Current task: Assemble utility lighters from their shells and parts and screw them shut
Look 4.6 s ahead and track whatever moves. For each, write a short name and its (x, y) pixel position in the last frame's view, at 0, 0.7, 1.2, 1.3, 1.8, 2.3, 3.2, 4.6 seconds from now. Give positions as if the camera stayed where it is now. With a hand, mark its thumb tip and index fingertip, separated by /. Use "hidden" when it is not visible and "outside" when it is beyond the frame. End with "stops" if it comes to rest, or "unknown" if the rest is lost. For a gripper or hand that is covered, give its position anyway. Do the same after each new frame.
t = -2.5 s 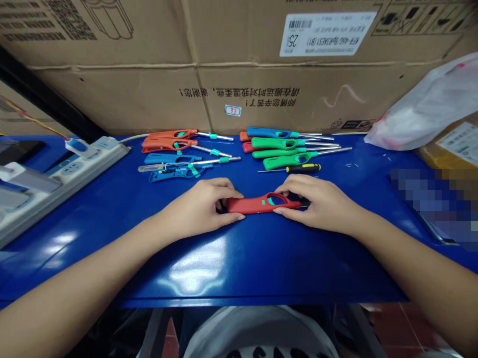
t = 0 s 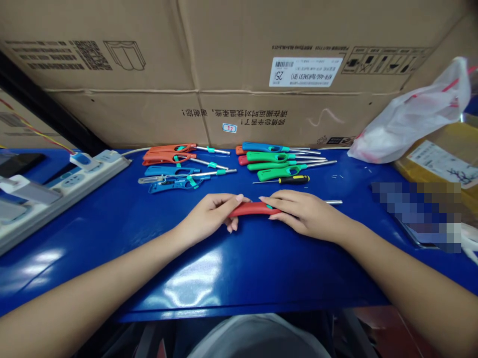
red utility lighter: (258, 208) (256, 193) (255, 207) (253, 204) (254, 206) (254, 202) (249, 231) (256, 210)
left hand: (249, 199)/(253, 207) (238, 187)/(238, 189) (251, 211)/(252, 205) (248, 205)/(249, 203) (250, 209)/(249, 202) (248, 207)/(248, 200) (259, 236)/(256, 240) (252, 225)/(249, 207)
right hand: (275, 216)/(259, 202) (296, 198)/(292, 196) (278, 217)/(275, 215) (280, 212)/(276, 209) (284, 207)/(286, 208) (286, 204)/(283, 199) (272, 226)/(266, 227) (279, 205)/(278, 205)

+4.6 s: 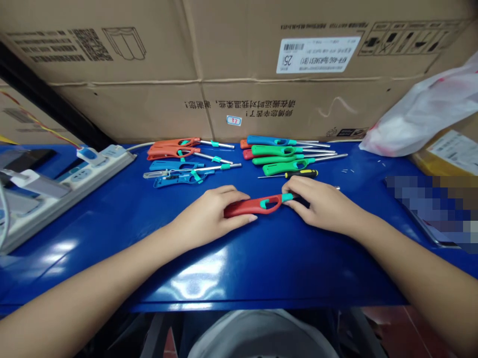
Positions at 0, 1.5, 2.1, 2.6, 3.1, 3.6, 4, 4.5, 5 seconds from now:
red utility lighter: (261, 205) (273, 204) (275, 206) (279, 204) (280, 204) (281, 204) (286, 207) stops
black and yellow screwdriver: (294, 174) (294, 174) (294, 174) (295, 174) (316, 154) (345, 155) (348, 154) (295, 166) (291, 173)
left hand: (257, 220)/(254, 202) (258, 193)/(261, 209) (257, 218)/(259, 199) (254, 216)/(258, 201) (255, 215)/(258, 201) (255, 213)/(259, 199) (260, 219)/(265, 204) (259, 208)/(261, 203) (257, 209)/(261, 210)
right hand: (285, 200)/(284, 200) (281, 201)/(282, 208) (280, 197)/(285, 192) (304, 177)/(300, 170) (319, 153)/(318, 152) (351, 132)/(348, 142) (381, 118)/(360, 137) (312, 137)/(307, 150) (309, 147)/(305, 157)

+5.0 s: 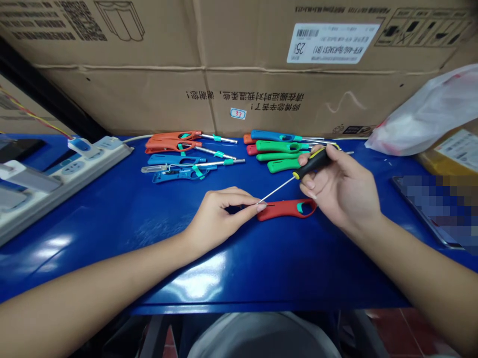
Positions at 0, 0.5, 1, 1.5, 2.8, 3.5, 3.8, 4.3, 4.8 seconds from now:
black and yellow screwdriver: (306, 169) (306, 171) (308, 177) (308, 183) (278, 177) (280, 182) (277, 195) (281, 186) (284, 187)
left hand: (265, 207)/(268, 208) (263, 208)/(265, 210) (267, 216)/(268, 203) (265, 223)/(270, 202) stops
right hand: (324, 142)/(317, 153) (322, 152)/(322, 152) (322, 160)/(323, 157) (318, 166)/(323, 163) (268, 174)/(281, 143) (298, 166)/(280, 147) (297, 177)/(281, 154) (294, 178)/(280, 142) (290, 183)/(281, 153)

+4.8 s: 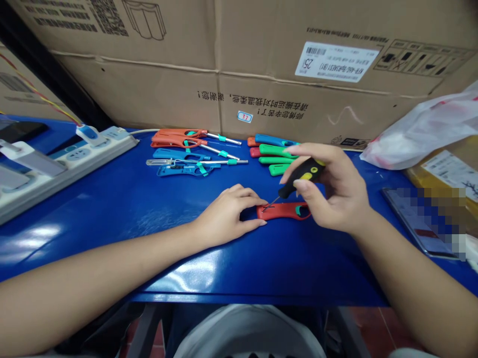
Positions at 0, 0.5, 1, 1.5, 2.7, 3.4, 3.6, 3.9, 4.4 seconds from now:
right hand: (294, 183)/(288, 156) (283, 187)/(293, 167) (291, 185)/(293, 163) (300, 184)/(290, 151) (293, 183)/(282, 148) (294, 186)/(285, 161) (287, 194)/(283, 170) (291, 181)/(279, 157) (304, 177)/(286, 150)

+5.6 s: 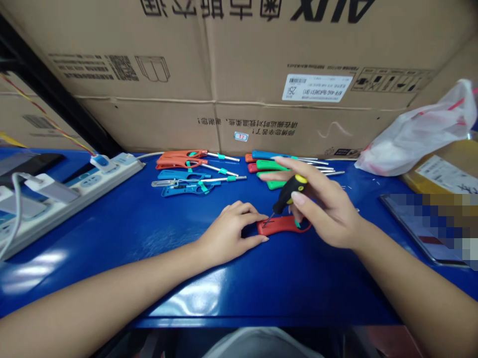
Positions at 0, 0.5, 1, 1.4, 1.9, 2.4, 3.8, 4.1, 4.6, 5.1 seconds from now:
red utility lighter: (288, 224) (285, 225) (284, 224) (283, 224) (282, 224) (288, 221) (278, 155) stops
black and yellow screwdriver: (285, 196) (285, 205) (278, 198) (277, 201) (276, 198) (344, 168) (312, 191) (320, 195) (332, 197) (332, 197)
lighter gas tank with metal nozzle tube: (197, 181) (197, 181) (197, 181) (197, 181) (197, 181) (197, 181) (199, 179) (201, 183) (246, 209) (265, 214)
blue lighter shell half: (188, 189) (188, 189) (188, 189) (188, 189) (188, 189) (188, 189) (188, 189) (188, 189) (218, 206) (245, 220)
teal lighter trigger: (203, 187) (203, 187) (203, 187) (203, 187) (203, 187) (203, 187) hidden hidden hidden (249, 221)
left hand: (268, 240)/(270, 221) (265, 239)/(269, 223) (266, 239)/(268, 221) (266, 238)/(269, 221) (265, 237)/(269, 220) (265, 237)/(268, 214) (241, 177)/(243, 172) (237, 183)/(239, 184) (272, 225)/(283, 205) (234, 224)/(240, 206)
right hand: (288, 198)/(273, 166) (289, 209)/(266, 181) (276, 202)/(264, 177) (276, 203)/(261, 175) (273, 202)/(262, 177) (351, 141)/(343, 136) (313, 197)/(308, 190) (321, 199)/(318, 195) (296, 216)/(292, 207) (299, 225)/(298, 224)

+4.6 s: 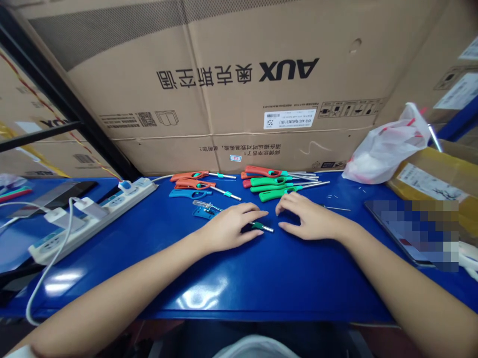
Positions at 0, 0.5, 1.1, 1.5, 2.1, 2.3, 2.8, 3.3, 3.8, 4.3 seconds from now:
lighter gas tank with metal nozzle tube: (233, 218) (250, 222) (261, 226) (263, 225) (269, 227) (271, 227) (267, 226) (266, 226) (261, 220) (265, 223)
blue lighter shell half: (209, 215) (232, 227) (259, 236) stops
blue lighter shell half: (190, 194) (190, 194) (190, 194) (190, 194) (186, 211) (216, 210) (232, 208) (269, 256) (272, 272) (272, 272)
teal lighter trigger: hidden (236, 228) (271, 239) stops
left hand: (259, 232)/(268, 215) (228, 233)/(233, 217) (238, 224)/(246, 221) (246, 232)/(254, 227) (212, 204)/(219, 203) (235, 218)/(246, 216) (230, 212)/(239, 204) (259, 247)/(272, 243) (253, 225)/(257, 220) (254, 226)/(258, 221)
right hand: (282, 224)/(278, 216) (284, 232)/(284, 231) (297, 238)/(285, 233) (295, 235)/(290, 233) (300, 232)/(297, 231) (299, 234)/(299, 232) (281, 229)/(272, 228) (272, 228)/(272, 227) (268, 222)/(266, 223) (267, 224)/(273, 231)

